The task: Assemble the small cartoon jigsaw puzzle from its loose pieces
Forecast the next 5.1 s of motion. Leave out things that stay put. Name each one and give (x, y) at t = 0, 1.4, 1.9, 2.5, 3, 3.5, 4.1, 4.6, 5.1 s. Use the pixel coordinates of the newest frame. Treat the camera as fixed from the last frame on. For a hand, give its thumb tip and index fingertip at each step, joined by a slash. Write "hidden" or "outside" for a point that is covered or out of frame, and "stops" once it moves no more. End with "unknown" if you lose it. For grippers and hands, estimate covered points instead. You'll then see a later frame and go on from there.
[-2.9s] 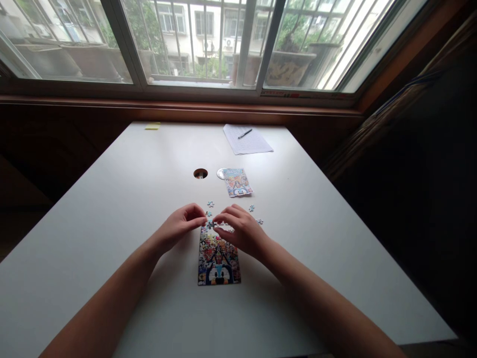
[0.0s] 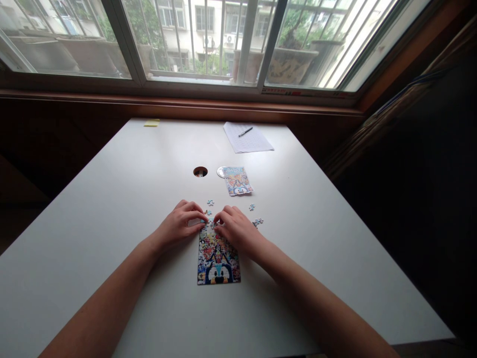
small multicolored jigsaw piece: hidden (230, 212) (230, 212) (233, 212) (235, 213) (225, 213) (214, 222) stops
left hand: (204, 224)/(209, 222) (201, 216)/(207, 214) (201, 216)/(211, 203) (200, 215)/(210, 204) (200, 215)/(211, 205) (202, 216)/(209, 214) (208, 223)/(210, 222) (202, 222)/(208, 222) (204, 225)/(208, 224)
right hand: (217, 228)/(215, 222) (245, 206)/(243, 206) (244, 208)/(237, 206) (238, 211)/(236, 211) (240, 212)/(240, 213) (230, 216)/(226, 211) (220, 223)/(221, 221) (219, 223)/(216, 222) (218, 223)/(215, 222)

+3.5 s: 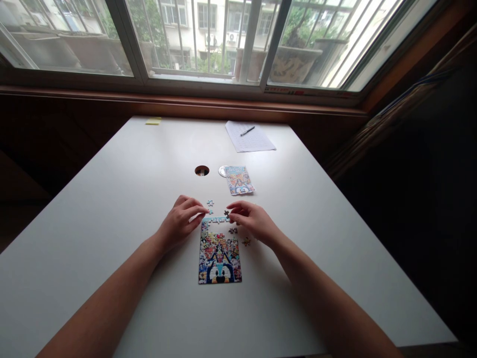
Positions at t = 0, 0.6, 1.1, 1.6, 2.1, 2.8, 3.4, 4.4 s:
small multicolored jigsaw piece: (227, 212) (215, 221) (214, 222) stops
left hand: (204, 215)/(210, 213) (209, 222)/(211, 222) (203, 221)/(209, 221) (205, 224)/(209, 223) stops
right hand: (231, 216)/(227, 210) (221, 222)/(222, 220) (220, 222)/(217, 221) (220, 222)/(216, 221) (219, 222)/(216, 222) (220, 224)/(216, 223) (219, 225)/(217, 226) (219, 229)/(217, 226)

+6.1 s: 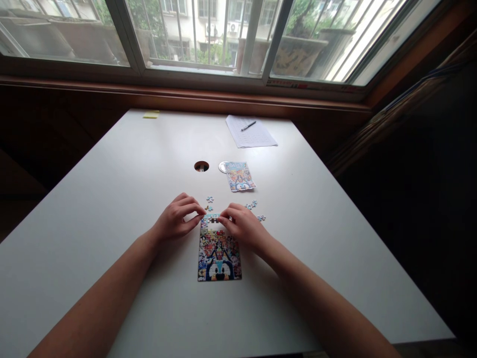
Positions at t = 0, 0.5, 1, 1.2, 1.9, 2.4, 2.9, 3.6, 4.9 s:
small multicolored jigsaw piece: (213, 221) (211, 225) (210, 225) (211, 225) (212, 226) (211, 227) stops
left hand: (203, 216)/(206, 216) (203, 224)/(204, 224) (204, 224)/(204, 224) (205, 225)/(208, 224) (204, 225)/(211, 225) (204, 227)/(212, 226) (199, 228)/(211, 230) (198, 229)/(210, 233) (201, 234)/(209, 238)
right hand: (220, 218)/(221, 223) (216, 222)/(220, 227) (215, 223)/(219, 227) (216, 224)/(220, 226) (216, 226)/(219, 227) (217, 226)/(217, 226) (216, 227)/(213, 227) (220, 227)/(215, 226) (218, 231)/(217, 228)

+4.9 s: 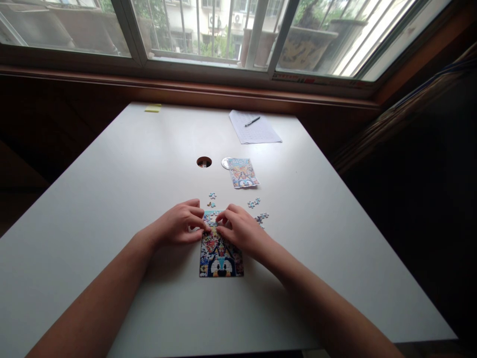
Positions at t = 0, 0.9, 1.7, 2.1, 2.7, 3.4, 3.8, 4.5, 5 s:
small multicolored jigsaw piece: (212, 228) (212, 229) (213, 229) (214, 227) (214, 226) (215, 219) (215, 216) (219, 209) (214, 219)
left hand: (202, 231)/(210, 234) (201, 232)/(210, 236) (201, 231)/(211, 234) (200, 230)/(213, 232) (201, 231)/(213, 234) (207, 219)/(212, 220) (213, 220)/(212, 223) (208, 211)/(208, 213) (209, 222)/(211, 220)
right hand: (220, 228)/(219, 225) (217, 229)/(217, 224) (218, 229)/(218, 224) (223, 223)/(218, 221) (221, 223)/(217, 223) (222, 222)/(222, 221) (219, 217)/(221, 207) (225, 212)/(219, 210) (220, 219)/(218, 220)

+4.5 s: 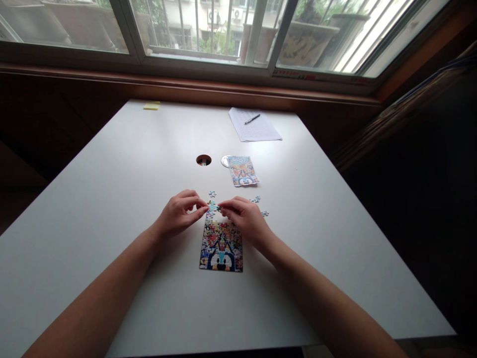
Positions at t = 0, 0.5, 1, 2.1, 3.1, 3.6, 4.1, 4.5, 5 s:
small multicolored jigsaw piece: (218, 207) (214, 216) stops
left hand: (208, 209)/(208, 211) (208, 219)/(211, 217) (208, 221)/(212, 219) (206, 224)/(216, 221) (205, 205)/(215, 194) (198, 201)/(206, 194) (202, 204)/(206, 202) (200, 206)/(200, 208) (200, 207)/(202, 206)
right hand: (225, 210)/(218, 207) (220, 216)/(218, 218) (220, 217)/(217, 218) (226, 226)/(220, 225) (266, 196)/(259, 195) (264, 197)/(257, 197) stops

